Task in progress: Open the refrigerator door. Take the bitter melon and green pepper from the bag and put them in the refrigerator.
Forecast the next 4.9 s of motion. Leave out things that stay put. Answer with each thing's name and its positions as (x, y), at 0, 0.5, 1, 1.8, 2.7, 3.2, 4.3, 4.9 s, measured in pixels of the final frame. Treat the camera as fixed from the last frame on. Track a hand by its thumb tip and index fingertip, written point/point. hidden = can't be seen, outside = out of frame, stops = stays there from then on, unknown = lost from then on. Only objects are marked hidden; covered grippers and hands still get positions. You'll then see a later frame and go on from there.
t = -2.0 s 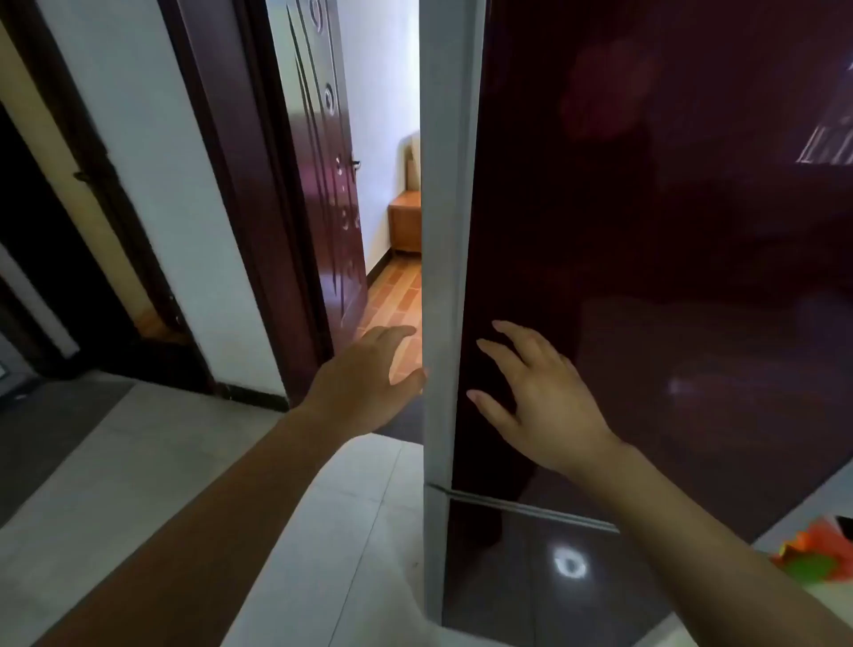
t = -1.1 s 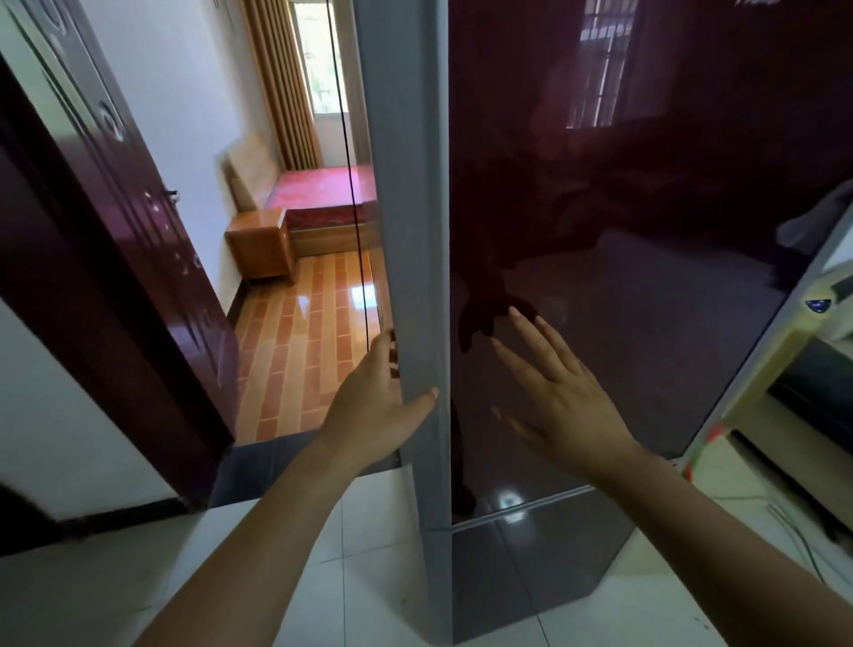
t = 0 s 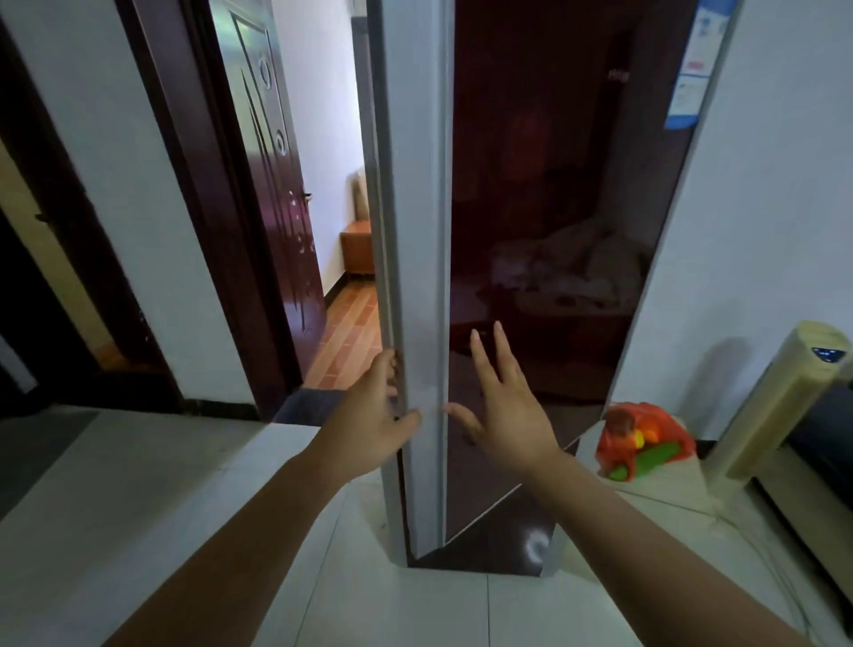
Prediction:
maroon upper refrigerator door: (546, 233) (618, 278) (659, 282) (772, 305) (635, 439) stops
left hand: (429, 408)/(414, 346) (585, 514)/(562, 419) (831, 587)/(756, 462) outside outside outside (727, 399)/(704, 396) (676, 442)/(660, 433)
right hand: (441, 403)/(475, 328) (608, 503)/(648, 399) outside outside outside outside (730, 385)/(710, 379) (689, 443)/(671, 432)

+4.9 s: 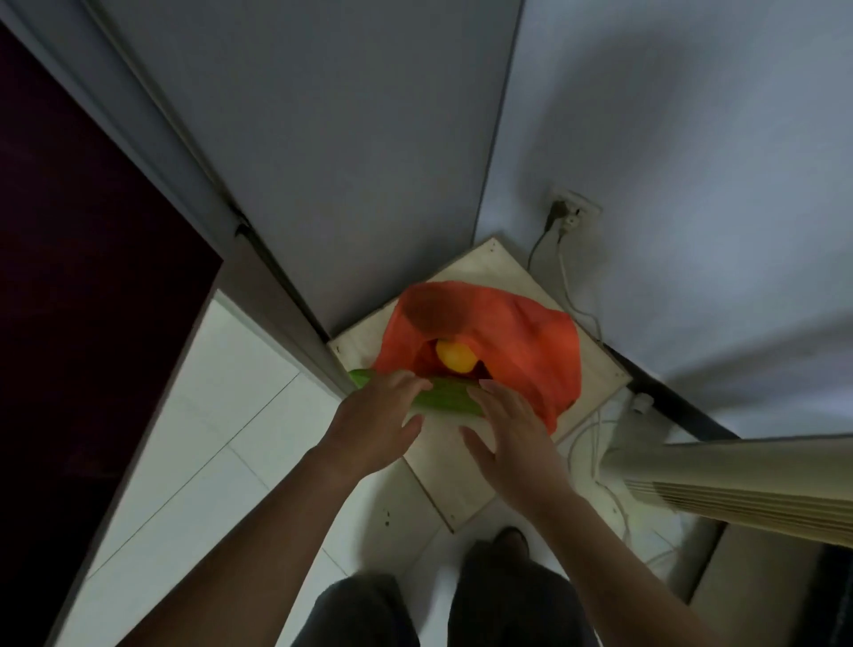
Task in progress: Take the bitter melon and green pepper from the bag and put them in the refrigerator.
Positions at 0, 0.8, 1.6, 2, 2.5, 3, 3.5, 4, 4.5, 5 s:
green bitter melon: (429, 392) (442, 386) (442, 388) (440, 386) (461, 355) (505, 365) (536, 354) (534, 366) (663, 386) (677, 329)
green bell pepper: (441, 385) (441, 385) (441, 385) (441, 385) (441, 385) (441, 385) (441, 385) (441, 385) (441, 385) (453, 369)
red plastic bag: (480, 344) (480, 344) (481, 344) (480, 341) (496, 396) (491, 429) (495, 389) (496, 359) (498, 344) (491, 327)
left hand: (430, 410)/(436, 376) (461, 415)/(483, 383) (468, 418)/(494, 378) (467, 407)/(488, 372) (476, 386)/(481, 341) (524, 399)/(526, 355) (456, 382)/(455, 348) (458, 399)/(463, 373) (424, 385)/(421, 351) (456, 359)/(468, 334)
right hand: (461, 430)/(468, 388) (505, 422)/(518, 386) (535, 421)/(552, 382) (543, 407)/(552, 378) (511, 447)/(530, 382) (471, 407)/(489, 380) (493, 391)/(506, 366) (504, 395)/(516, 375) (590, 406)/(631, 369) (603, 350)/(643, 326)

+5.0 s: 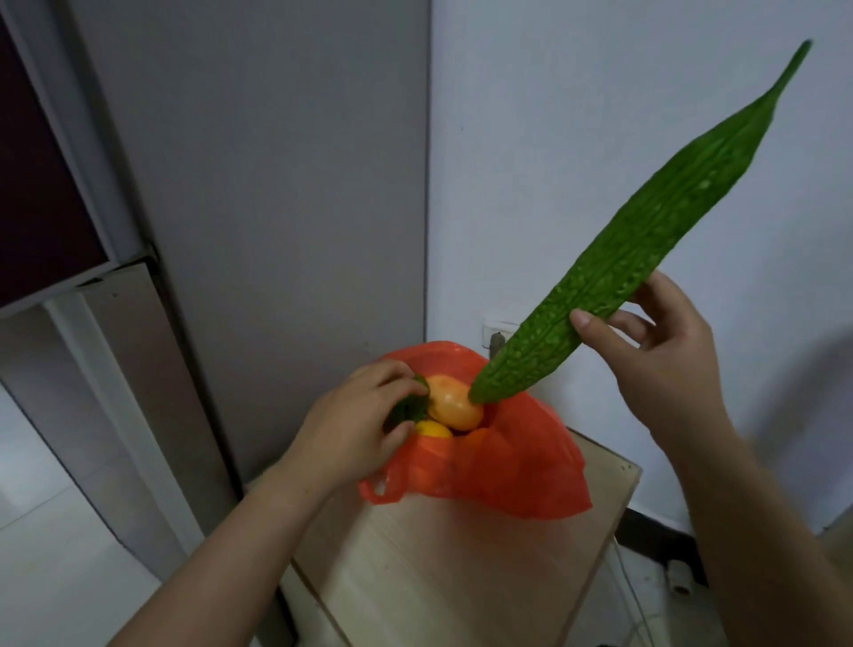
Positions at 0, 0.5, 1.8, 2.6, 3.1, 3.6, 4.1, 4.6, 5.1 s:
green bitter melon: (633, 244) (591, 247) (602, 190) outside hidden hidden hidden hidden hidden
green bell pepper: (408, 406) (410, 394) (423, 155) hidden hidden hidden hidden hidden hidden
left hand: (414, 425)/(424, 390) (393, 427)/(421, 364) (500, 229)/(403, 206) unknown
right hand: (574, 312)/(601, 262) (549, 306)/(574, 261) (588, 257)/(597, 197) outside unknown

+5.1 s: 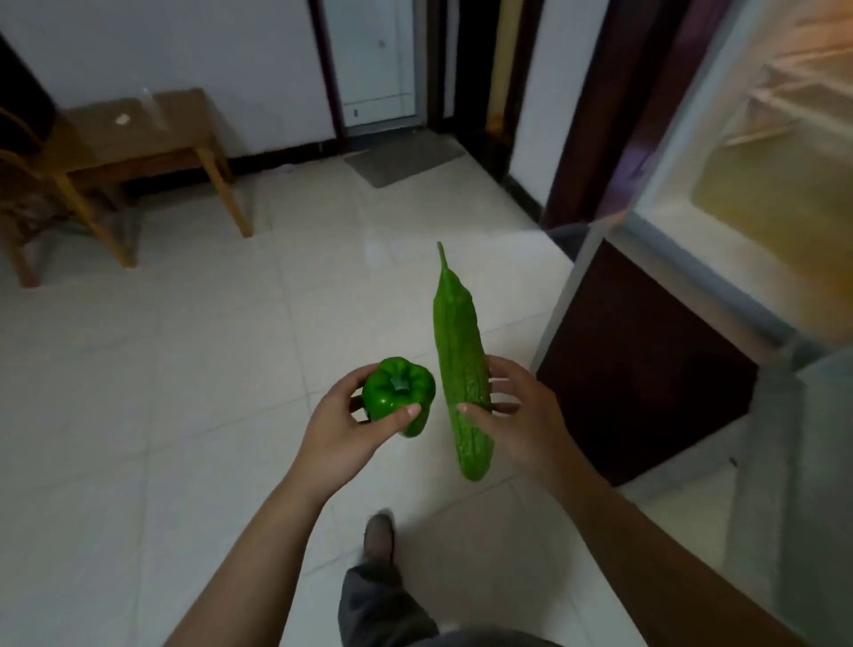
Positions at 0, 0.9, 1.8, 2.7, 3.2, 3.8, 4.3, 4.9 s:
green bitter melon: (462, 370) (711, 172) outside outside outside outside outside outside
green bell pepper: (399, 395) (651, 157) outside outside outside outside outside outside
left hand: (417, 407)/(395, 363) (661, 160)/(663, 138) outside outside outside outside outside outside
right hand: (458, 407)/(472, 360) (678, 195)/(721, 170) outside outside outside outside outside outside

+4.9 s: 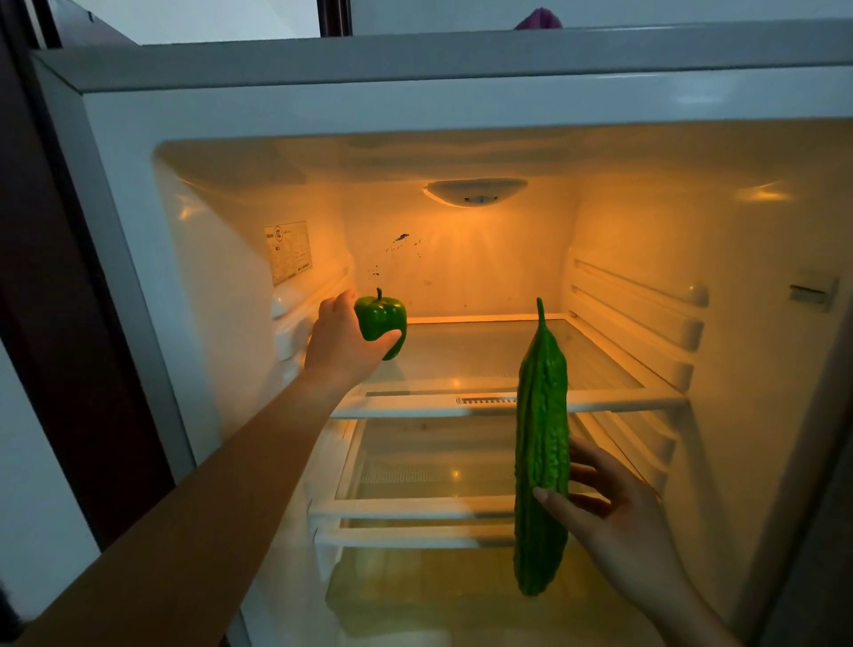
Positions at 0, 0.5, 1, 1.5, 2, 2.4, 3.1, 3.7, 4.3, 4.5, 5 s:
green bitter melon: (542, 456) (597, 401) (541, 416) (509, 377) (472, 385) (477, 382) (443, 353) (435, 353) (432, 349) (433, 350) (411, 389)
left hand: (398, 330)/(353, 289) (471, 342)/(450, 295) (534, 517)/(520, 453) (491, 455)/(481, 400) (472, 372)/(461, 363) (468, 373)/(454, 357) (400, 374)/(394, 337) (395, 339)/(348, 297) (381, 341)/(338, 307) (375, 343)/(339, 313) (417, 541)/(412, 503)
right hand: (543, 503)/(555, 434) (599, 448)/(607, 372) (542, 429)/(554, 379) (548, 406)/(557, 355) (554, 431)/(553, 372) (514, 420)/(508, 371) (431, 374)/(445, 334) (420, 369)/(438, 332) (417, 368)/(433, 330) (436, 358)/(447, 331) (501, 594)/(511, 544)

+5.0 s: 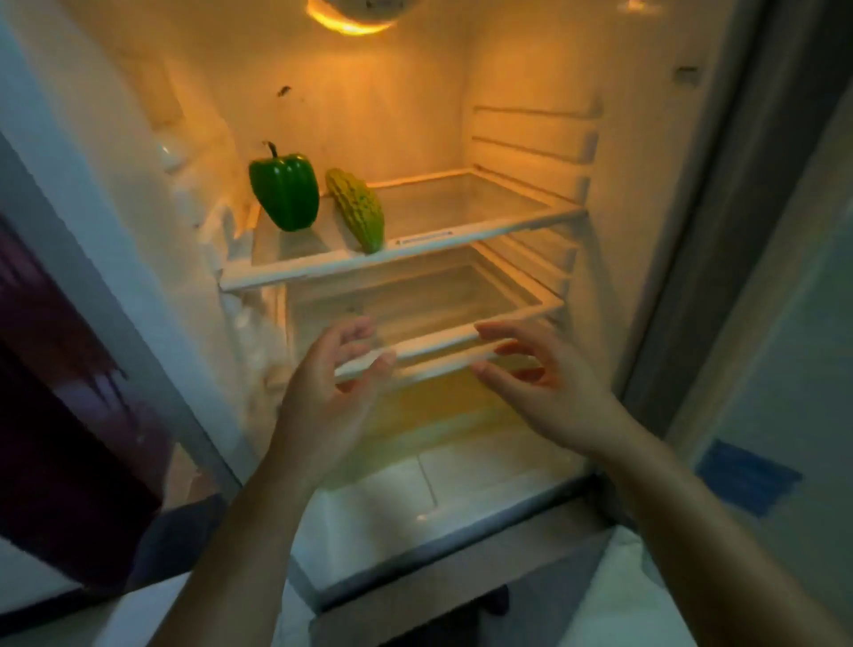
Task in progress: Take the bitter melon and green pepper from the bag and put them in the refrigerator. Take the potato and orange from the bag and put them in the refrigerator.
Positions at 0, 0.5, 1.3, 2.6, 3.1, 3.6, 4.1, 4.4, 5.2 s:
left hand: (395, 346)/(381, 319) (570, 588)/(574, 548) unknown
right hand: (474, 363)/(474, 326) (637, 610)/(635, 555) unknown

